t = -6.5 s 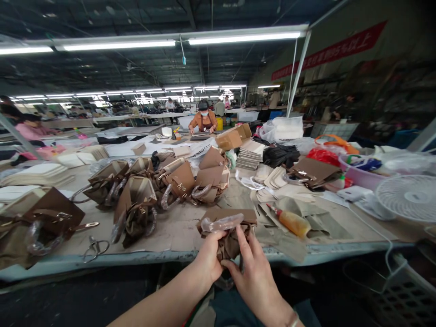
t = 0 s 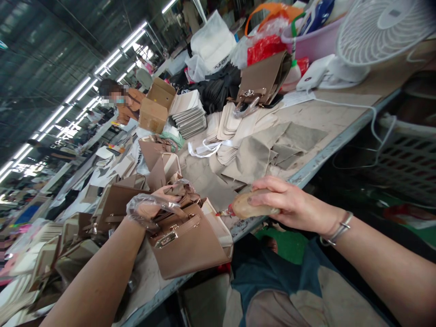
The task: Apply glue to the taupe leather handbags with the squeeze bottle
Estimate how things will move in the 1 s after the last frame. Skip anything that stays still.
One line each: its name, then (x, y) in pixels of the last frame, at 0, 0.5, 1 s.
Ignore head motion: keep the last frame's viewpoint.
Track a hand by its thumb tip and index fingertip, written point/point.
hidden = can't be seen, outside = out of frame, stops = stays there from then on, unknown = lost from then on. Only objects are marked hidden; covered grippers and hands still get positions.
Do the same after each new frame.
amber glue squeeze bottle: (251, 205) (253, 216) (252, 218)
right hand: (271, 206)/(252, 204) (267, 214)/(250, 212) (260, 218)/(250, 213)

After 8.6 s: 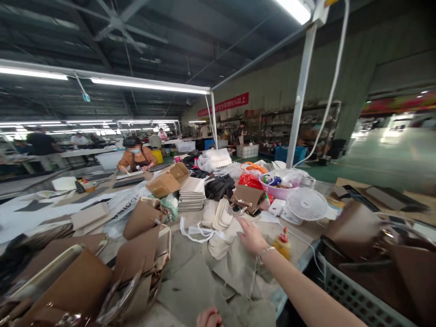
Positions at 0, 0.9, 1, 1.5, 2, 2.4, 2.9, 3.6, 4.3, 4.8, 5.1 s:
folded taupe leather handbag: (247, 199) (215, 219) (205, 265) outside outside outside outside outside outside outside outside
right hand: (240, 232)/(235, 220) (234, 192)/(233, 195) (231, 231)/(230, 232) outside outside outside outside outside outside outside outside

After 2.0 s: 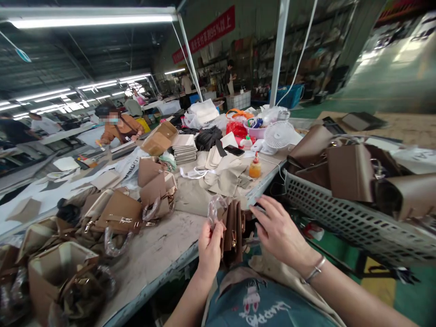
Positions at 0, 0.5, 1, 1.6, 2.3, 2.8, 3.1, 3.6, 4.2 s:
folded taupe leather handbag: (232, 232) (232, 233) (233, 237) (231, 244) (224, 242) (243, 249) (241, 245) (217, 217) (201, 214)
left hand: (219, 223)/(221, 226) (220, 231)/(222, 235) (220, 233)/(223, 237) (198, 231)/(203, 234) (192, 215)/(193, 216) (236, 271)/(237, 259) (236, 253)/(238, 246) (224, 217)/(228, 217) (196, 246)/(202, 238)
right hand: (259, 224)/(247, 208) (239, 252)/(239, 243) (238, 255)/(240, 253) (251, 215)/(250, 215) (244, 225)/(245, 230) (250, 240)/(251, 236) (248, 235)/(242, 225) (221, 223)/(224, 215) (210, 215)/(207, 212)

